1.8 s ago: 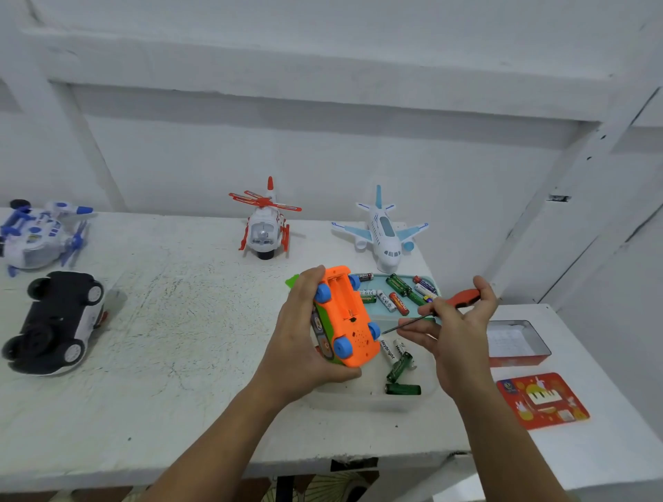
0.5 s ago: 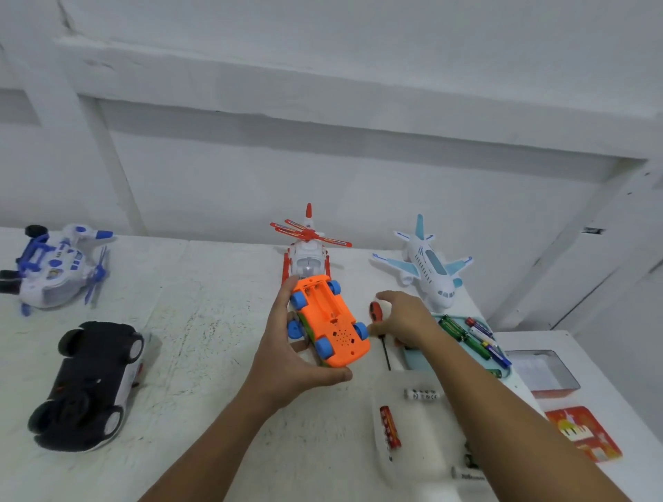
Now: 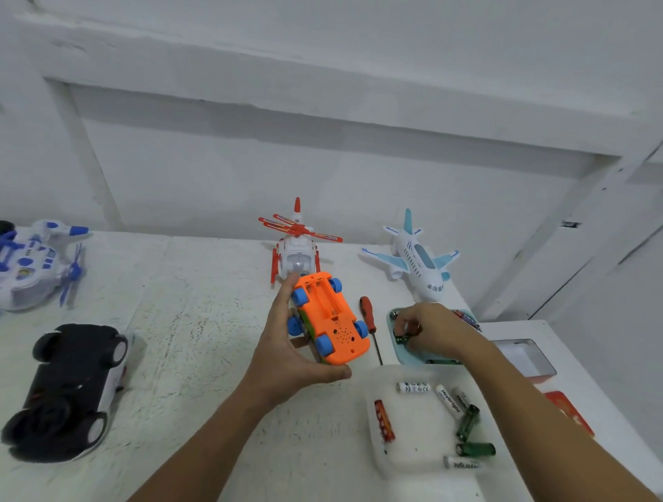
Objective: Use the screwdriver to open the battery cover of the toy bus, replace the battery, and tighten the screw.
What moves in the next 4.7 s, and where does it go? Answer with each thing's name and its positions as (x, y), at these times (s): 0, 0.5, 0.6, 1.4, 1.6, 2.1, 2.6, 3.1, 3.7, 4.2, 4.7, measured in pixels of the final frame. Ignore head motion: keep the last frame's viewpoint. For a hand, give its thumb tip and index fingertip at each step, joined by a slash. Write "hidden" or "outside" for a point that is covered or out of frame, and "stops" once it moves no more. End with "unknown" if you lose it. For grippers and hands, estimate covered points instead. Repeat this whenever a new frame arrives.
orange and green toy bus: (329, 318) (338, 324) (339, 323) (369, 312) (377, 306) (378, 307) (365, 311) (331, 316) (295, 326) (276, 335) (257, 340)
green battery: (402, 334) (364, 284) (347, 288) (360, 287) (367, 285) (367, 287) (356, 290) (329, 286) (299, 299) (282, 312) (268, 319)
green battery: hidden hidden hidden hidden hidden (436, 321) (408, 283) (326, 298) (284, 305) (264, 318) (246, 323)
green battery cover: hidden hidden hidden hidden hidden hidden hidden hidden hidden (334, 324) (307, 314)
left hand: (352, 378)/(308, 275) (361, 383)/(314, 278) (363, 382)/(317, 277) (387, 366)/(346, 264) (395, 363)/(356, 263) (399, 363)/(357, 269) (388, 364)/(344, 270) (361, 367)/(317, 271) (322, 379)/(277, 281) (296, 391)/(262, 304) (273, 400)/(244, 310)
right hand: (414, 341)/(398, 336) (365, 279)/(367, 268) (347, 282)/(350, 271) (365, 281)/(364, 268) (406, 287)/(399, 276) (448, 325)/(425, 309) (416, 288)/(411, 270) (334, 294)/(320, 283) (296, 311)/(289, 291) (352, 331)/(335, 316) (312, 326)/(310, 313)

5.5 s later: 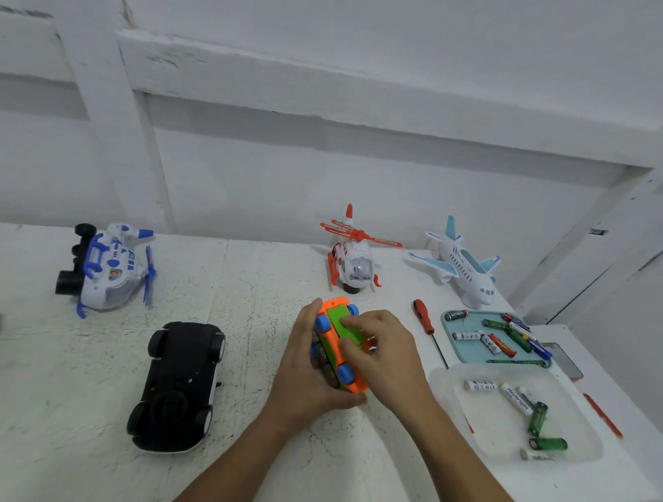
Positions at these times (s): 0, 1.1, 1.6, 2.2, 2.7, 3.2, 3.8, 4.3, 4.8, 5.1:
red-handled screwdriver: (428, 326) (428, 326) (428, 326) (416, 297) (388, 306) (391, 306) (390, 300) (370, 305) (372, 303) (374, 316)
green battery cover: (343, 322) (333, 316) (330, 315) (331, 315) (332, 315) (332, 315) (332, 316) (333, 316) (335, 319) (341, 323)
left hand: (369, 399)/(325, 302) (365, 387)/(317, 296) (356, 387)/(322, 305) (356, 384)/(321, 303) (357, 385)/(323, 306) (359, 383)/(322, 304) (359, 385)/(320, 302) (359, 387)/(322, 304) (361, 391)/(322, 303) (366, 394)/(323, 301)
right hand: (342, 333)/(340, 310) (341, 321)/(331, 307) (399, 304)/(388, 287) (418, 290)/(416, 262) (399, 288)/(410, 273) (400, 285)/(413, 271) (403, 277)/(421, 250) (366, 290)/(392, 254) (375, 287)/(393, 255) (385, 296)/(392, 265)

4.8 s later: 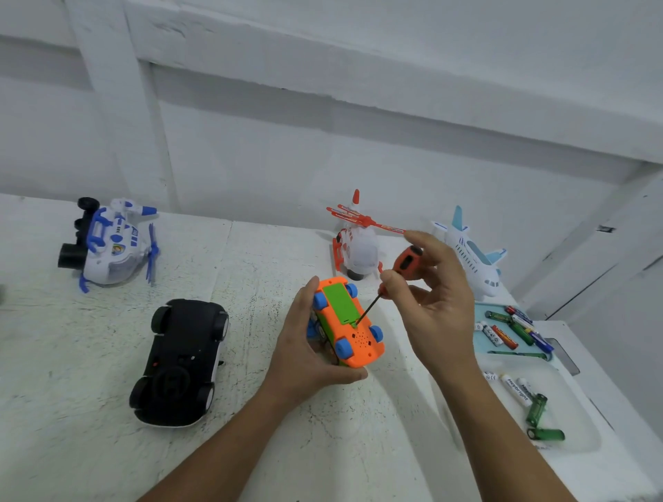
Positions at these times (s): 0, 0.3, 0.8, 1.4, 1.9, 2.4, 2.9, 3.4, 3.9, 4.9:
red-handled screwdriver: (394, 277) (394, 293) (404, 303) (410, 301) (421, 313) (418, 315) (418, 311) (427, 309) (433, 295) (392, 360)
left hand: (362, 375)/(327, 287) (367, 379)/(328, 285) (364, 378)/(331, 288) (363, 379)/(329, 288) (365, 380)/(329, 286) (366, 380)/(328, 285) (366, 382)/(329, 285) (358, 373)/(337, 296) (363, 365)/(350, 319) (366, 366)/(346, 316)
right hand: (384, 272)/(405, 239) (393, 281)/(402, 250) (397, 276)/(410, 251) (411, 285)/(420, 247) (400, 279)/(418, 263) (394, 287)/(419, 277) (393, 296)/(405, 270) (417, 279)/(438, 261) (428, 266)/(442, 257) (364, 292)/(362, 285)

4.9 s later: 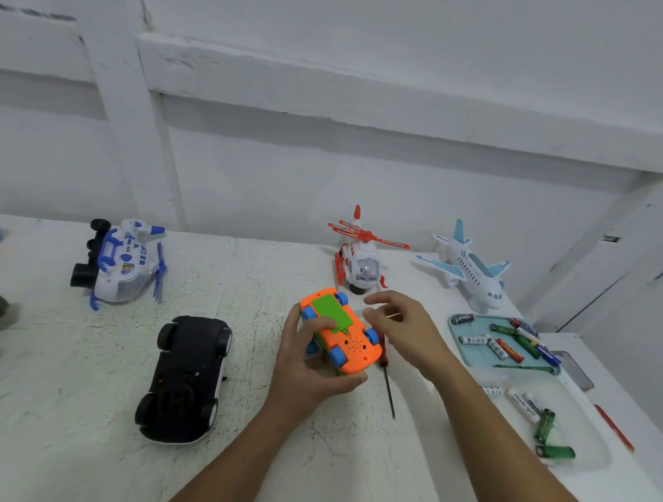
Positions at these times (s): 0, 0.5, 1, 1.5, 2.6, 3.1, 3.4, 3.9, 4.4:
red-handled screwdriver: (384, 362) (384, 362) (384, 362) (398, 360) (398, 292) (398, 289) (394, 289) (385, 291) (383, 297)
right hand: (364, 307)/(362, 300) (343, 326)/(346, 311) (347, 324)/(344, 315) (391, 347)/(389, 316) (399, 275)/(420, 243) (397, 273)/(419, 239) (393, 277)/(410, 237) (364, 280)/(380, 244) (371, 272)/(370, 247)

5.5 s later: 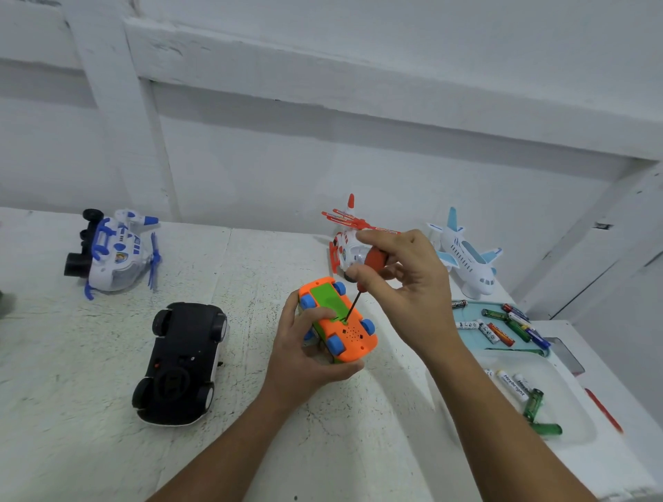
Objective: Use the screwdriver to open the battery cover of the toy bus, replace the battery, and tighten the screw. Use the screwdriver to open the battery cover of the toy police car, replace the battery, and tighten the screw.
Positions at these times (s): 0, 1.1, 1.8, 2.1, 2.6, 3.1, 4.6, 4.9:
orange and green toy bus: (337, 320) (319, 309) (323, 301) (329, 278) (295, 222) (286, 224) (279, 245) (279, 245)
red-handled screwdriver: (368, 273) (377, 346) (381, 353) stops
green battery cover: (329, 300) (308, 292) (304, 280) (308, 259) hidden hidden hidden hidden
left hand: (363, 365)/(342, 317) (347, 343)/(317, 306) (342, 321)/(313, 288) (333, 308)/(312, 272) (290, 245)/(293, 214) (279, 239)/(277, 216) (184, 350)/(185, 302) (186, 363)/(174, 298)
right hand: (352, 265)/(359, 233) (361, 328)/(368, 313) (352, 297)/(324, 318) (348, 274)/(335, 278) (313, 233)/(316, 210) (287, 238)/(295, 207) (225, 330)/(232, 291) (199, 362)/(213, 299)

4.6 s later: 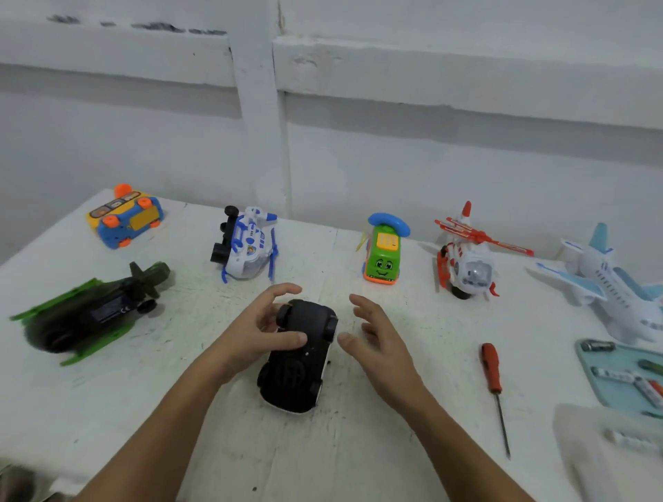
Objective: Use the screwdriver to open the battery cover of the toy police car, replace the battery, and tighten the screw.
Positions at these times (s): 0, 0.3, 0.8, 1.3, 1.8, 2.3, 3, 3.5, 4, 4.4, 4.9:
red-handled screwdriver: (495, 387) (495, 387) (495, 387) (499, 396) (489, 380) (535, 334) (530, 341) (513, 350) (509, 354) (508, 354) (507, 348)
black and white toy police car: (298, 355) (299, 353) (374, 362) (440, 374) (445, 379) (443, 380) (448, 382) stops
left hand: (301, 344)/(303, 299) (303, 357)/(296, 295) (370, 355)/(364, 299) (442, 372)/(435, 322) (457, 382)/(438, 326) (441, 384)/(429, 329) (442, 383)/(437, 334) stops
right hand: (338, 332)/(347, 296) (315, 359)/(331, 301) (397, 352)/(400, 304) (498, 341)/(483, 331) (500, 381)/(499, 364) (536, 340)/(582, 302) (522, 344)/(579, 305) (513, 346)/(527, 328) (532, 341)/(523, 303) (529, 335)/(516, 308) (545, 333)/(513, 296)

